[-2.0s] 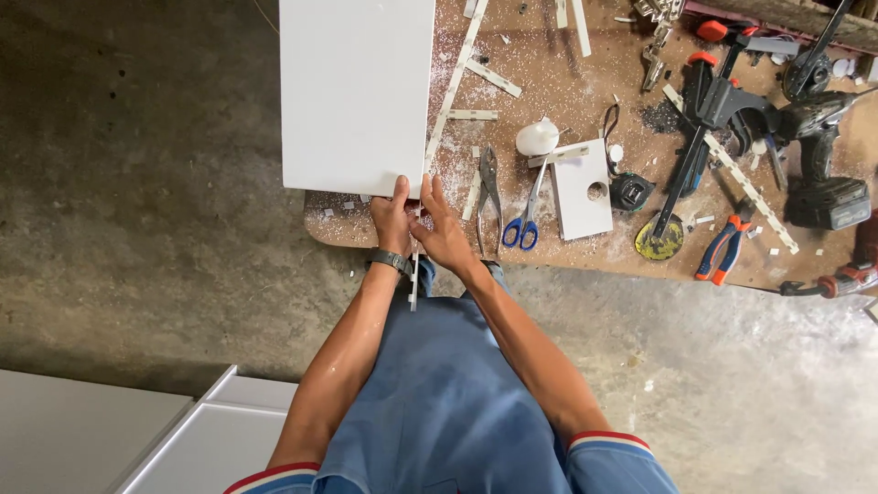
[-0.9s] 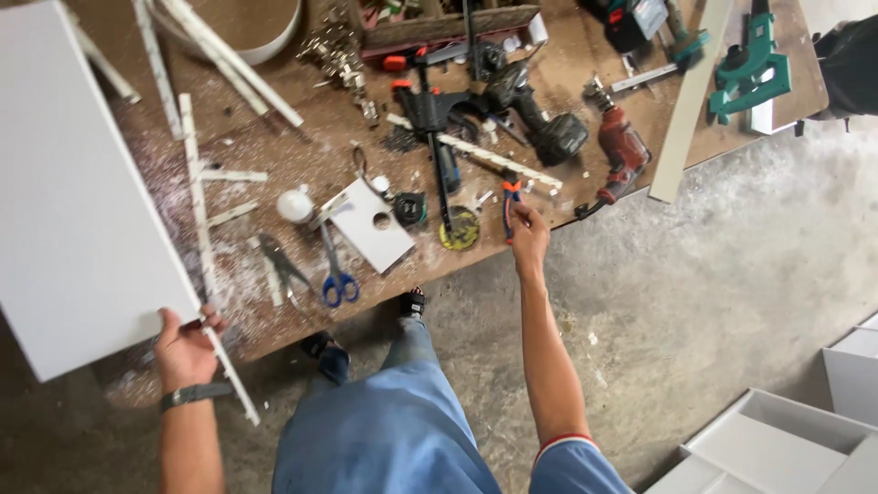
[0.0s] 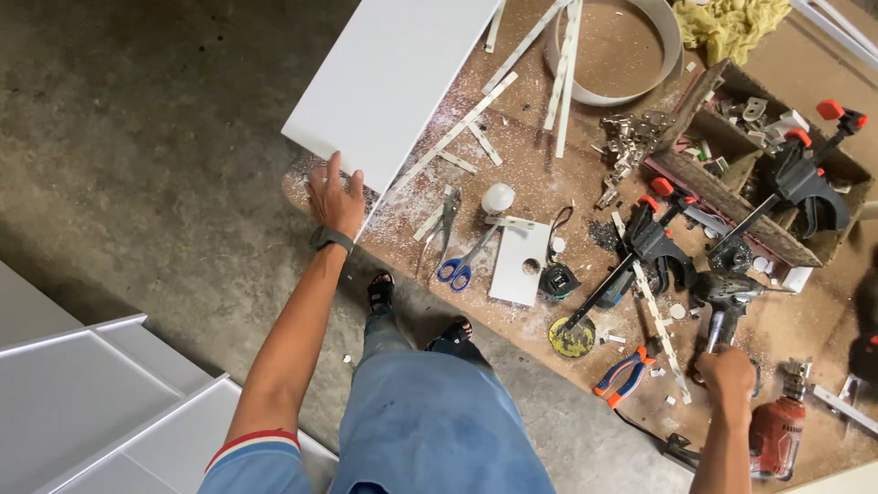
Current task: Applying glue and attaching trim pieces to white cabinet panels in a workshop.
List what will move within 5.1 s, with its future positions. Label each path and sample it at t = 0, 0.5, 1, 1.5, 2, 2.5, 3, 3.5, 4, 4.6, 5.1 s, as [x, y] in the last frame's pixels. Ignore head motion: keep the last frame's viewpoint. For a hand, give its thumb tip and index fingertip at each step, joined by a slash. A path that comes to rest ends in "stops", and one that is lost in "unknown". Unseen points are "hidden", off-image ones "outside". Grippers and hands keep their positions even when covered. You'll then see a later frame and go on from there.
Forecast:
large white cabinet panel: [405, 62] [391, 81] [400, 66] [396, 97] [388, 136] [388, 115] [388, 115] [386, 93] [406, 69] stops
long white trim strip: [365, 226] [370, 242] [374, 258] [379, 273] [374, 261] [390, 212] [414, 235] [427, 268] [426, 272] [446, 222] [492, 223]
blue pen: [715, 333] [434, 186] [345, 167] [350, 189] [345, 192] [368, 174] [419, 253] [426, 240] stops
blue-handled scissors: [465, 261] [465, 261] [465, 261] [465, 261] [465, 261] [465, 261] [465, 261] [465, 261] [465, 261] [460, 263] [480, 302]
left hand: [364, 177]/[335, 156] [381, 222]/[354, 165] [379, 218]/[349, 166] [379, 213]/[350, 161] [372, 201]/[341, 160] [377, 208]/[348, 168] [385, 217]/[393, 217] [374, 191]/[380, 201] [382, 238]/[389, 224] [376, 252]/[381, 255] [424, 253]/[437, 249]
right hand: [698, 355]/[707, 356] [412, 201]/[414, 201] [355, 184]/[349, 187] [364, 192]/[367, 198] [360, 203]/[367, 202] [385, 186]/[382, 186] [435, 251]/[429, 227] [404, 231]/[406, 222] [425, 274]/[424, 275] [444, 277]/[470, 270] [475, 325]/[478, 317]

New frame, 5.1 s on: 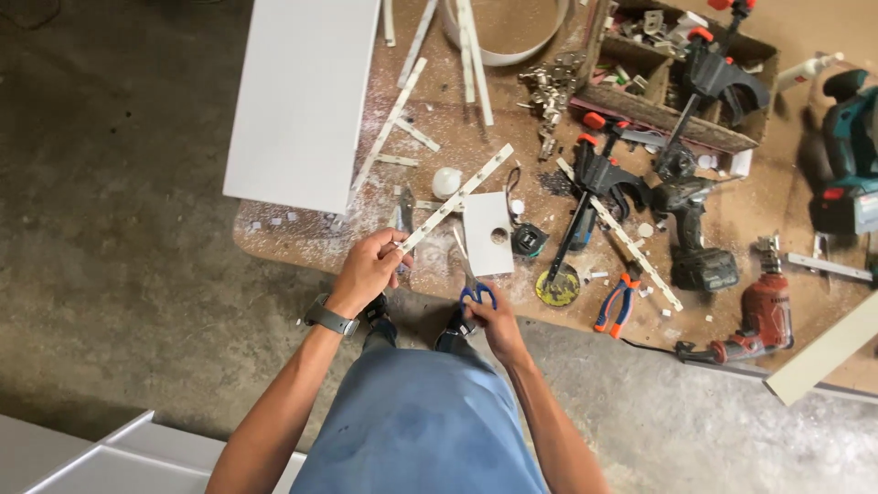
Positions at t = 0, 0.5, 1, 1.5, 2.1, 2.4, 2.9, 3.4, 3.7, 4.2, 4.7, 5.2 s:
large white cabinet panel: [302, 89] [302, 89] [302, 89] [302, 89] [302, 89] [302, 89] [302, 89] [302, 89] [302, 89] [302, 89] [293, 73] [301, 85]
long white trim strip: [456, 200] [541, 188] [616, 222] [622, 222] [588, 198] [580, 196] [569, 200] [543, 168] stops
short white trim piece: hidden hidden hidden hidden hidden hidden hidden [528, 231] [477, 239] [369, 202] [374, 178] [364, 178]
blue-handled scissors: [471, 279] [572, 289] [603, 301] [608, 293] [581, 273] [577, 272] [570, 270] [550, 254] [547, 240] stops
left hand: [400, 250]/[411, 242] [498, 240]/[506, 231] [582, 258]/[585, 257] [586, 257]/[589, 256] [548, 231]/[552, 227] [546, 229]/[551, 228] [536, 231]/[540, 226] [529, 229]/[541, 215] [485, 253]/[491, 229] [372, 200]/[369, 182] [279, 145]/[245, 115] [265, 119]/[238, 91]
right hand: [473, 301]/[473, 293] [581, 313]/[545, 284] [608, 334]/[583, 292] [610, 315]/[585, 283] [569, 289]/[557, 272] [564, 288]/[553, 274] [553, 278]/[547, 277] [534, 255]/[558, 249] [540, 259]/[554, 253] [386, 244]/[383, 207] [382, 192]/[379, 177] [359, 185]/[366, 164]

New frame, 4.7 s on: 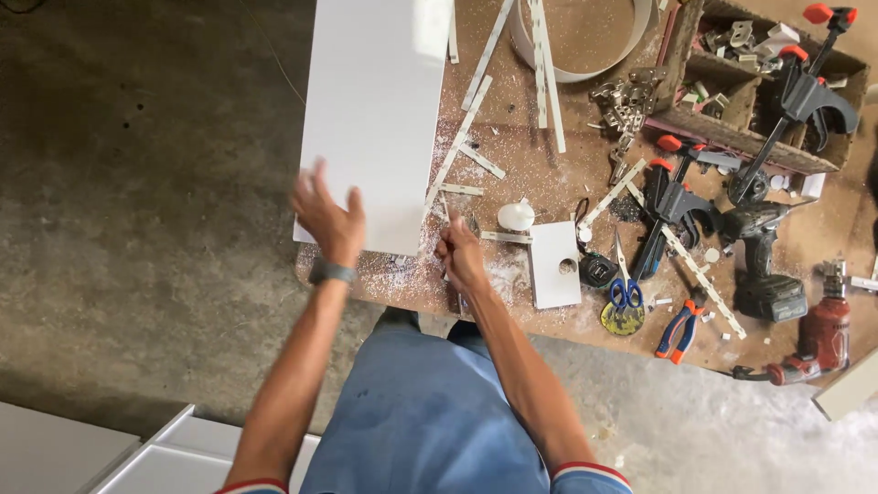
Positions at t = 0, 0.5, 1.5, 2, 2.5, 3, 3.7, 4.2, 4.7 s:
large white cabinet panel: [373, 113] [373, 119] [374, 118] [372, 119] [370, 121] stops
short white trim piece: [444, 210] [437, 212] [429, 215] [428, 218] [424, 227] [425, 232] stops
left hand: [357, 188]/[323, 160] [338, 158]/[306, 126] [339, 157]/[305, 129] [340, 157]/[303, 131] [339, 155]/[312, 131] [339, 156]/[301, 132] [339, 156]/[310, 129] [340, 156]/[305, 129] [412, 274]/[408, 267]
right hand: [454, 226]/[448, 208] [433, 221]/[438, 198] [422, 226]/[428, 202] [425, 223]/[429, 202] [418, 229]/[427, 205] [419, 241]/[429, 213] [422, 254]/[427, 228] [425, 267]/[435, 235] [514, 245]/[553, 223]

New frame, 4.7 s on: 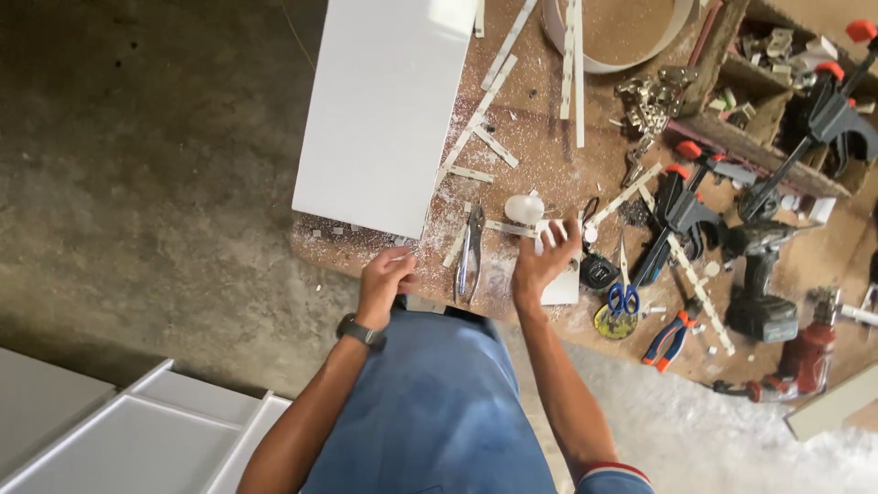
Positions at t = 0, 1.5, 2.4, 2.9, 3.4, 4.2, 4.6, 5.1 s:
large white cabinet panel: [384, 99] [386, 82] [378, 71] stops
short white trim piece: [427, 220] [410, 210] [401, 211] stops
left hand: [410, 257]/[405, 250] [380, 218]/[381, 214] stops
right hand: [517, 239]/[559, 221] [426, 175]/[418, 167] [424, 170]/[415, 166] [424, 170]/[415, 165] [420, 171]/[415, 169] [417, 180]/[414, 167] [415, 181]/[412, 179] [415, 188]/[416, 171]

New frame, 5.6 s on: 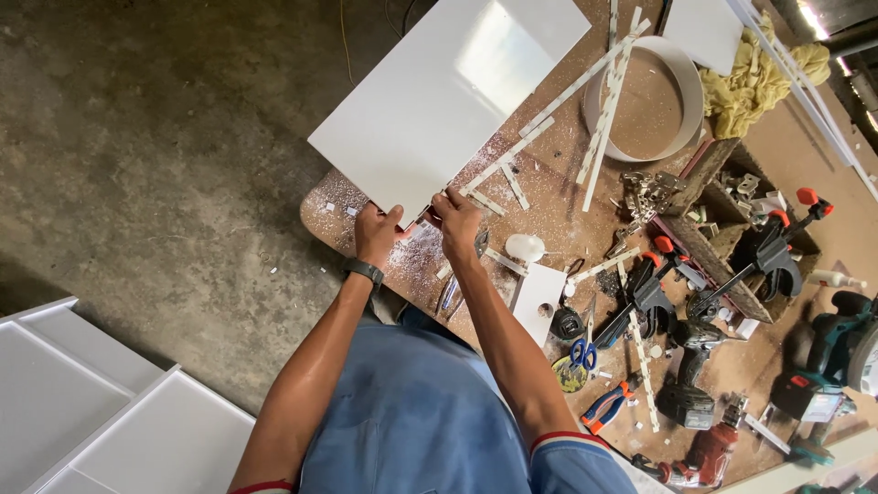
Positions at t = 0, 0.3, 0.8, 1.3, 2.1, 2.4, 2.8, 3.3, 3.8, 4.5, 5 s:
small white glue bottle: [524, 247] [524, 247] [524, 247] [500, 245] [452, 254] [451, 253] [449, 252] [446, 256] [440, 260] stops
right hand: [439, 196]/[447, 186] [439, 196]/[445, 186] [513, 265]/[555, 259] [489, 255]/[512, 238] [448, 251]/[456, 250] [447, 252]/[455, 252] [449, 248]/[452, 254] [444, 251]/[446, 260] [440, 254]/[440, 260] [440, 248]/[437, 253] [438, 247]/[435, 254]

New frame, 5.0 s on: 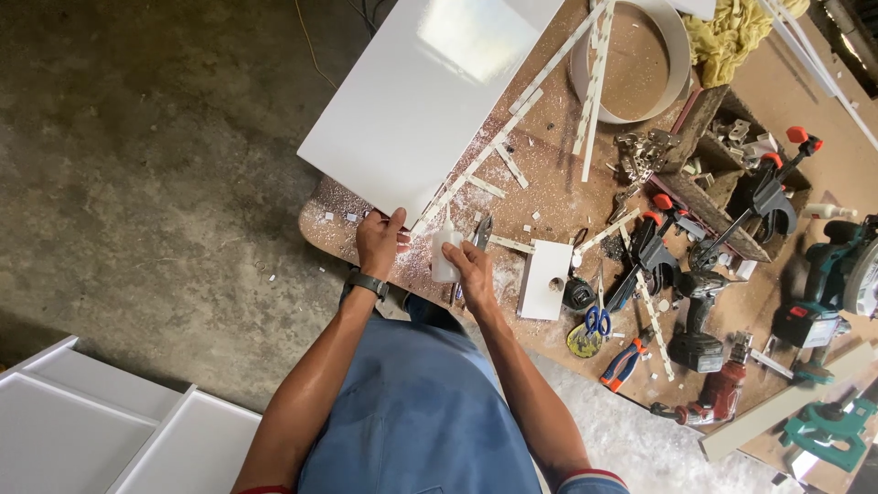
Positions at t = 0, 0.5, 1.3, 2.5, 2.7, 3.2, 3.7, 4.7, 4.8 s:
large white cabinet panel: [429, 82] [429, 83] [426, 89] [421, 97] [420, 97] [418, 100] [421, 96] [435, 92] [436, 93]
small white glue bottle: [446, 255] [444, 254] [439, 267] [427, 289] [425, 291] [424, 288] [522, 222] [565, 195] [565, 195]
left hand: [403, 209]/[402, 216] [404, 209]/[402, 216] [403, 209]/[401, 217] [402, 210]/[401, 219] [402, 210]/[400, 219] [403, 210]/[400, 219] [381, 204]/[342, 195] [398, 101]/[371, 72] [397, 100]/[372, 72]
right hand: [448, 247]/[444, 252] [448, 246]/[443, 251] [443, 259]/[436, 266] [430, 285]/[420, 285] [426, 286]/[418, 284] [424, 285]/[415, 290] [509, 227]/[536, 229] [417, 222]/[452, 182] [417, 221]/[454, 180]

